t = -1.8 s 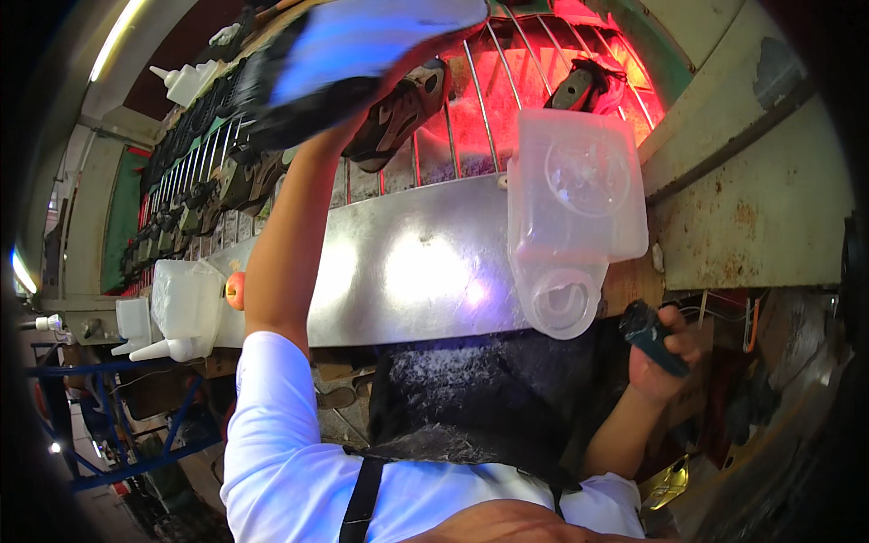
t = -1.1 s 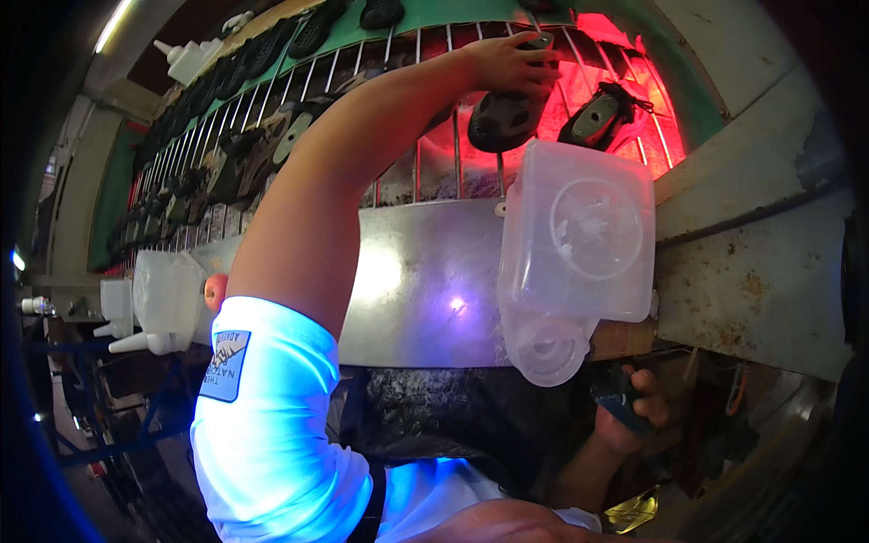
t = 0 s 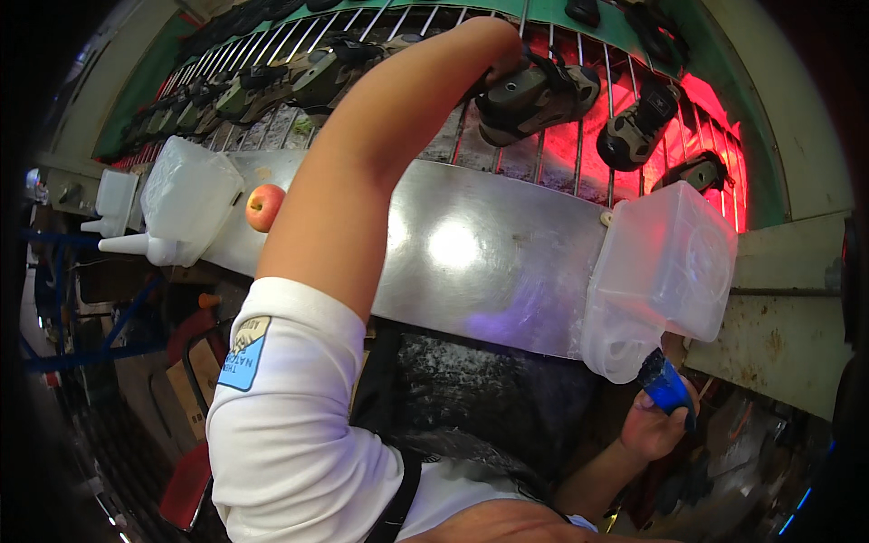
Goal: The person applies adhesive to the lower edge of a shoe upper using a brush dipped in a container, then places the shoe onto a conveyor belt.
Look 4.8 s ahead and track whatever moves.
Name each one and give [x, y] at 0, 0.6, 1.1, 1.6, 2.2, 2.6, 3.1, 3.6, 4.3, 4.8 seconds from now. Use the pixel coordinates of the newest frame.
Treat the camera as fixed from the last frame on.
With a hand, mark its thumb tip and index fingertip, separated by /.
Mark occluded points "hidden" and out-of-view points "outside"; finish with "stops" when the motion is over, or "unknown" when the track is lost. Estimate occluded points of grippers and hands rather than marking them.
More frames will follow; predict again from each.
teal-blue glue brush: [667, 387] [652, 374] [649, 357] [643, 358] [591, 409] [513, 338] [535, 336] [546, 340] [523, 373] [519, 417]
brown and black shoe upper: [478, 79] [441, 110] [479, 229] [445, 208] [437, 344] [426, 334] [417, 329] [414, 325] [421, 333] [430, 341]
left hand: [491, 79]/[501, 52] [471, 52]/outside [449, 282]/[428, 138] [442, 268]/[435, 170] [381, 357]/[416, 300] [419, 373]/[401, 374] [420, 374]/[399, 385] [408, 388]/[406, 397] [415, 377]/[416, 389] [418, 385]/[430, 398]
right hand: [687, 416]/[683, 376] [663, 378]/[668, 362] [643, 359]/[648, 348] [643, 358]/[647, 348] [611, 404]/[600, 385] [527, 361]/[515, 331] [532, 350]/[538, 324] [543, 344]/[546, 327] [523, 385]/[523, 369] [513, 428]/[516, 408]

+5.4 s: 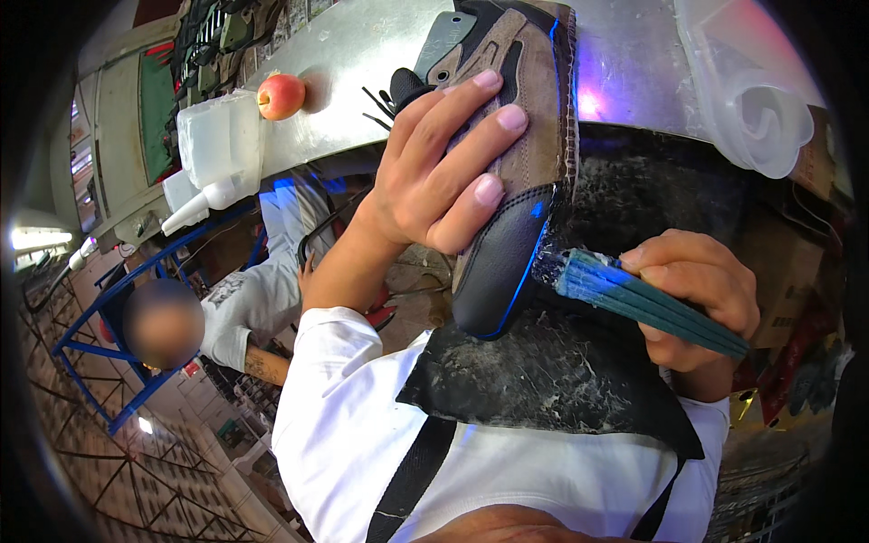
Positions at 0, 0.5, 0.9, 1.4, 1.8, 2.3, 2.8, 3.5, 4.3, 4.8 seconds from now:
teal-blue glue brush: [645, 301] [667, 349] [703, 376] [816, 398] hidden hidden hidden hidden hidden [691, 16]
brown and black shoe upper: [509, 163] [531, 174] [573, 162] [670, 121] [735, 75] [747, 81] [731, 44] outside outside outside
left hand: [501, 173]/[497, 162] [518, 135]/[517, 111] [546, 124]/[543, 48] [611, 111]/outside [655, 102]/outside [659, 105]/outside [635, 100]/outside [591, 39]/outside [519, 2]/outside outside
right hand: [634, 307]/[653, 266] [658, 358]/[675, 313] [689, 394]/[723, 339] unknown

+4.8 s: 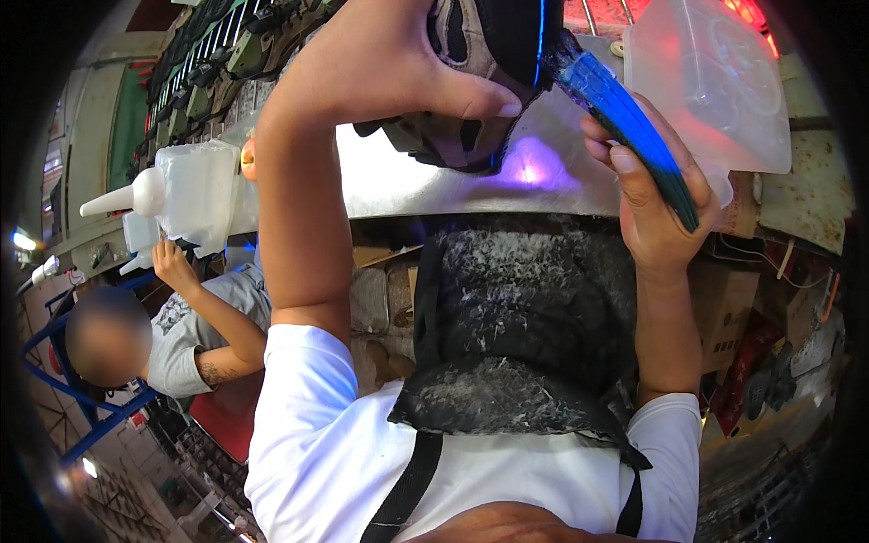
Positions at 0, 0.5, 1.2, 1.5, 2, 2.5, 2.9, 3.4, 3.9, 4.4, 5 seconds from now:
teal-blue glue brush: [627, 133] [611, 152] [821, 152] [829, 194] [826, 244] [840, 248] [711, 224] [710, 220] [687, 161] [709, 256] [709, 306]
brown and black shoe upper: [475, 75] [478, 79] [620, 101] [648, 146] [661, 166] [624, 115] [398, 83] [377, 90] [521, 227] [518, 250] [514, 247]
left hand: [525, 99]/[488, 14] [511, 96]/[489, 9] [557, 181]/[554, 17] [575, 200]/[587, 56] [586, 209]/[604, 75] [553, 191]/[552, 32] [431, 174]/[387, 93] [410, 178]/[347, 81] [466, 232]/[506, 94] [463, 273]/[525, 109] unknown
right hand: [614, 150]/[624, 92] [605, 164]/[609, 123] unknown

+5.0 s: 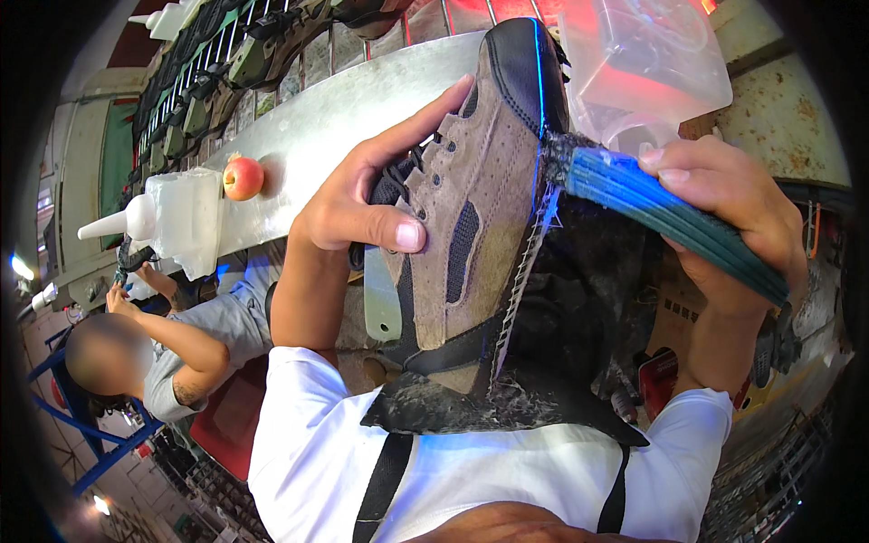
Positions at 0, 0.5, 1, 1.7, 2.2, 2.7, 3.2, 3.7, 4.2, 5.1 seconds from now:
teal-blue glue brush: [668, 217] [631, 239] [610, 289] [631, 170] [619, 235] [620, 253] [632, 198] [645, 257] [694, 241] [785, 212]
brown and black shoe upper: [470, 209] [467, 207] [468, 202] [461, 195] [454, 200] [446, 197] [451, 192] [448, 187] [465, 163] [470, 176]
right hand: [661, 228]/[670, 175] [629, 259]/[629, 216] [613, 296]/[605, 257] [640, 200]/[627, 155] [624, 267]/[609, 214] [622, 285]/[615, 234] [639, 228]/[625, 178] [644, 295]/[635, 229] [709, 310]/[688, 230] [769, 227]/[721, 127]

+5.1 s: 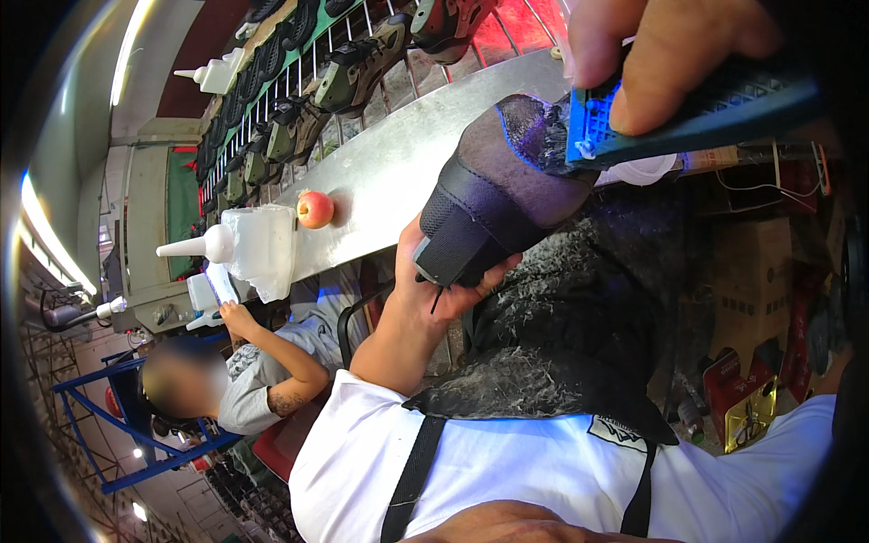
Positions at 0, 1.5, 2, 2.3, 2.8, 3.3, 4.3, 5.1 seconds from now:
teal-blue glue brush: [693, 115] [648, 127] [667, 142] [696, 140] [757, 178] [744, 200] [718, 183] outside
brown and black shoe upper: [505, 187] [494, 206] [500, 209] [473, 226] outside outside hidden outside
left hand: [438, 196]/[490, 198] [498, 250]/[556, 246] [504, 246]/[560, 250] [485, 225]/[557, 210] [344, 33]/outside outside outside [539, 438]/[569, 469]
right hand: [684, 135]/[605, 78] [668, 163]/[646, 134] [679, 169]/[661, 162] [717, 163]/[700, 146] [775, 204]/[771, 180] [752, 215]/[753, 205] [748, 200]/[724, 167] outside

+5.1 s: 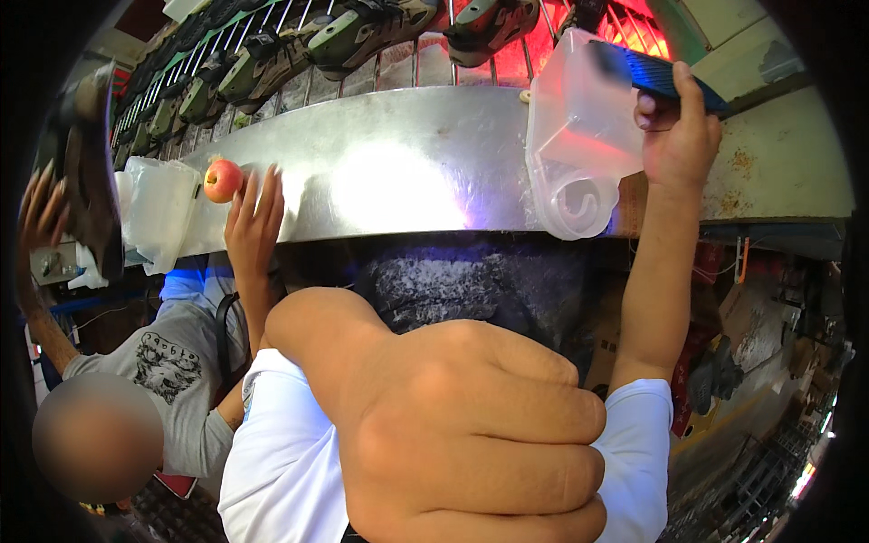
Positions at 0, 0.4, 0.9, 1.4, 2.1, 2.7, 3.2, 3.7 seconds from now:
teal-blue glue brush: [659, 77] [677, 159] [600, 213] [589, 204] [586, 201] [590, 199] [590, 201] [588, 208]
left hand: [520, 435]/[549, 455] [591, 386]/[600, 380] [534, 217]/[563, 204] [553, 234]/[559, 219] [563, 240]/[565, 231] [557, 235]/[562, 227] [554, 236]/[560, 227] [504, 200]/[508, 189]
right hand: [681, 70]/[671, 72] [691, 159]/[680, 133] [602, 229]/[607, 198] [589, 215]/[599, 175] [586, 211]/[597, 169] [589, 210]/[601, 166] [588, 213]/[602, 166] [585, 224]/[593, 180]

